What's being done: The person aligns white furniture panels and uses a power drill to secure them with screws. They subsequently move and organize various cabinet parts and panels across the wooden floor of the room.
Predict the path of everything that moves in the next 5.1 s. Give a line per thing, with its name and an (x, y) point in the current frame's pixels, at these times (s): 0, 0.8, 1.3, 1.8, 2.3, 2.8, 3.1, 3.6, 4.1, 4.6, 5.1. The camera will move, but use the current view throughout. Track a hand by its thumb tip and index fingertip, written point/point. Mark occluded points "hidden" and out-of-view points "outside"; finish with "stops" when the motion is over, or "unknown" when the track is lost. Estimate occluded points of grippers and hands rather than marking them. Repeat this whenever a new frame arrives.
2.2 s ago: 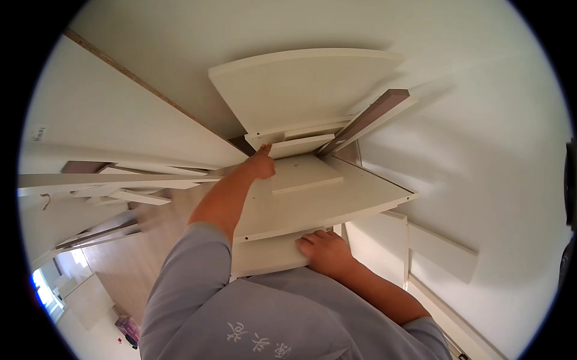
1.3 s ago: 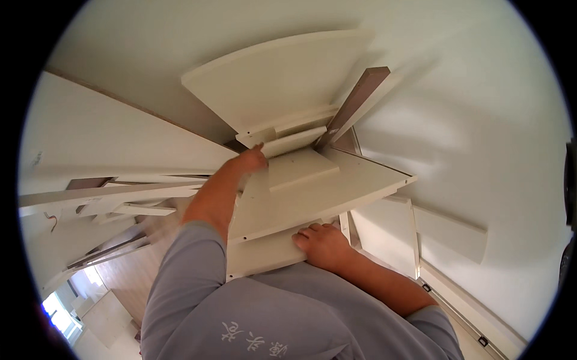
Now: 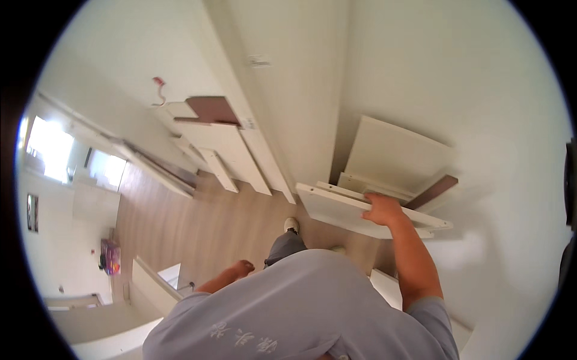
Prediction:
wide white cabinet panel: (383, 205) (361, 186) (354, 189) (354, 189) (354, 189) hidden hidden hidden hidden hidden hidden
short white board: (187, 148) (187, 148) (187, 148) (187, 148) (187, 148) (187, 148) (186, 147) (178, 165) (180, 156) (173, 168) (178, 153)
left hand: (250, 271)/(253, 269) (220, 227)/(222, 226) (218, 177)/(221, 176) (213, 162)/(215, 161) (197, 216)/(198, 216) (190, 167)/(192, 164) (189, 163)/(192, 158) (182, 184)/(185, 182) (185, 174)/(188, 174) (180, 188)/(184, 188) (187, 171)/(190, 168)
right hand: (363, 216)/(367, 198) (384, 203)/(389, 184) (371, 215)/(383, 200) (317, 244)/(321, 237) (305, 225)/(305, 224) (240, 205)/(242, 203) (210, 181)/(215, 179) (232, 201)/(237, 202) (224, 196)/(230, 196) (222, 203)/(227, 201) (222, 203)/(229, 203)

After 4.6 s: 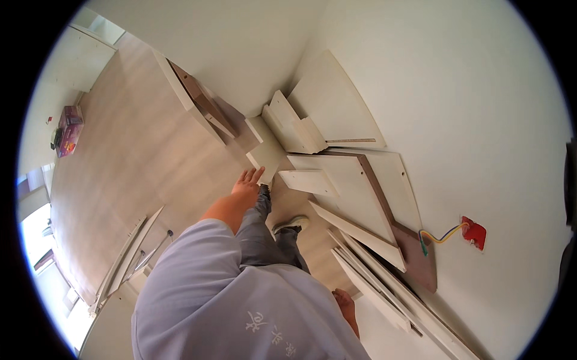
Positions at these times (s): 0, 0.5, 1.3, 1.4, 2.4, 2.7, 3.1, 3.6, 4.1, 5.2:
short white board: (263, 162) (290, 147) (290, 134) stops
narrow white plank: (359, 234) (359, 234) (362, 236) (363, 236) (357, 258) hidden hidden hidden (363, 250) (363, 250)
large white panel with brown top edge: (350, 189) (350, 189) (350, 189) (350, 189) (351, 229) (335, 225) (315, 229) (328, 219) (347, 195) (347, 195)
brown panel: (415, 255) (415, 255) (415, 255) (415, 255) (398, 285) (391, 296) (362, 273) (371, 270) (387, 259) (415, 233)
left hand: (254, 192)/(256, 187) (280, 178)/(284, 168) (260, 197)/(262, 187) (270, 199)/(273, 188) (375, 261)/(383, 250) (356, 276)/(366, 266) (341, 260)/(342, 253) (317, 224)/(329, 212) (252, 223)/(251, 214) (212, 250)/(208, 244)
right hand: (334, 296)/(335, 290) (334, 297)/(335, 292) (388, 259)/(398, 254) (387, 259)/(397, 254) (364, 287)/(372, 278) (369, 307)/(371, 305) (378, 313)/(388, 307) (385, 300)/(397, 298) (400, 290)/(408, 287) (423, 269)/(429, 264)

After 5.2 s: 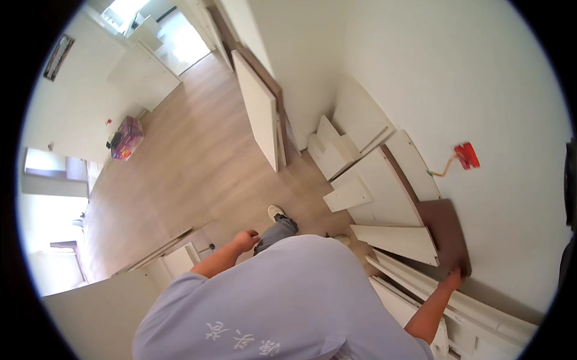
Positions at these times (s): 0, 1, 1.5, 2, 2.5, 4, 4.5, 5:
long plain white panel: (258, 110) (259, 105) (225, 135) (233, 134) (266, 114) hidden hidden hidden
left hand: (259, 238)/(256, 235) (221, 200)/(222, 198) (208, 126)/(205, 125) (218, 139)/(215, 134) (178, 190)/(181, 192) (154, 207)/(159, 211) (141, 216)/(147, 218) (115, 218)/(120, 220)
right hand: (458, 264)/(464, 261) (266, 109)/(275, 97) (276, 151)/(276, 148) (242, 120)/(247, 119) (266, 88)/(277, 71) (160, 114)/(160, 115) (128, 144)/(129, 144) (103, 163)/(105, 164)

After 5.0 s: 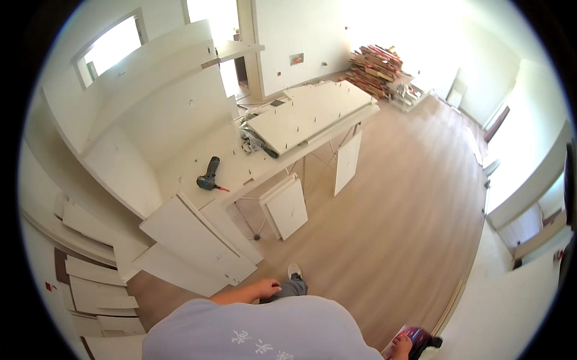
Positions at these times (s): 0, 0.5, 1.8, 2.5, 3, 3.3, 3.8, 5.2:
large white panel with connector bolts: (311, 114) (311, 114) (311, 114) (317, 109) (339, 145) (370, 159) (391, 157) (373, 125)
left hand: (281, 289)/(279, 286) (265, 233)/(262, 236) (254, 167)/(253, 172) (258, 161)/(261, 168) (263, 199)/(260, 196) (293, 187)/(302, 180) (366, 175)/(358, 167) (373, 154)/(366, 150)
right hand: (401, 335)/(403, 332) (381, 274)/(381, 273) (343, 130)/(340, 135) (344, 121)/(336, 126) (376, 142)/(364, 142) (382, 162)/(382, 160) (395, 153)/(395, 151) (368, 122)/(361, 123)

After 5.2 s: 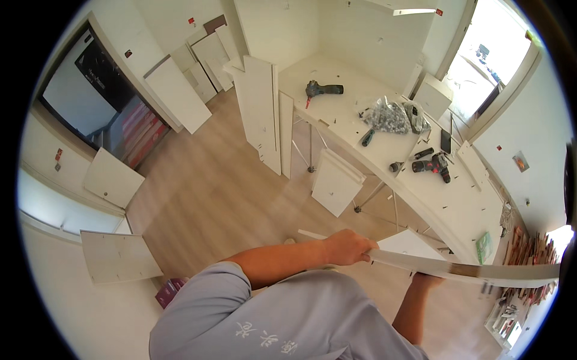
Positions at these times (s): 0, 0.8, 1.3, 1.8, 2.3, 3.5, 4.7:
large white panel with connector bolts: (433, 267) (392, 254) (416, 255) (431, 246) (437, 240) (439, 219) (437, 212)
left hand: (369, 261)/(376, 250) (334, 235)/(342, 227) (364, 231)/(371, 226) (384, 235)/(388, 230) (392, 231)/(395, 228) (319, 249)/(314, 243) (232, 258)/(230, 255)
right hand: (447, 265)/(444, 254) (432, 280)/(430, 274) (439, 281)/(436, 274) (448, 268)/(442, 267) (453, 263)/(445, 265) (445, 244)/(448, 237) (360, 255)/(360, 255)

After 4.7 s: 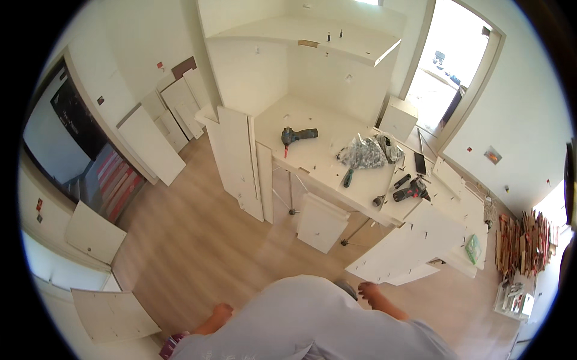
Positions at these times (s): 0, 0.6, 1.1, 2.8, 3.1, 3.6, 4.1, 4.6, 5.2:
clear plastic bag of metal fittings: (362, 153) (362, 153) (367, 149) (370, 163) stops
left hand: (235, 312)/(233, 310) (233, 286)/(234, 287) (231, 266)/(231, 269) (230, 259)/(228, 261) (233, 253)/(231, 253) (236, 245)/(233, 247) (227, 272)/(229, 275) (183, 260)/(184, 263) (163, 213)/(164, 216)
right hand: (358, 286)/(357, 286) (347, 182)/(348, 174) (371, 154)/(374, 156) (337, 188)/(336, 185) (372, 175)/(373, 171) (314, 198)/(312, 197) (260, 209)/(261, 210) (223, 200)/(223, 200) (188, 158)/(190, 159)

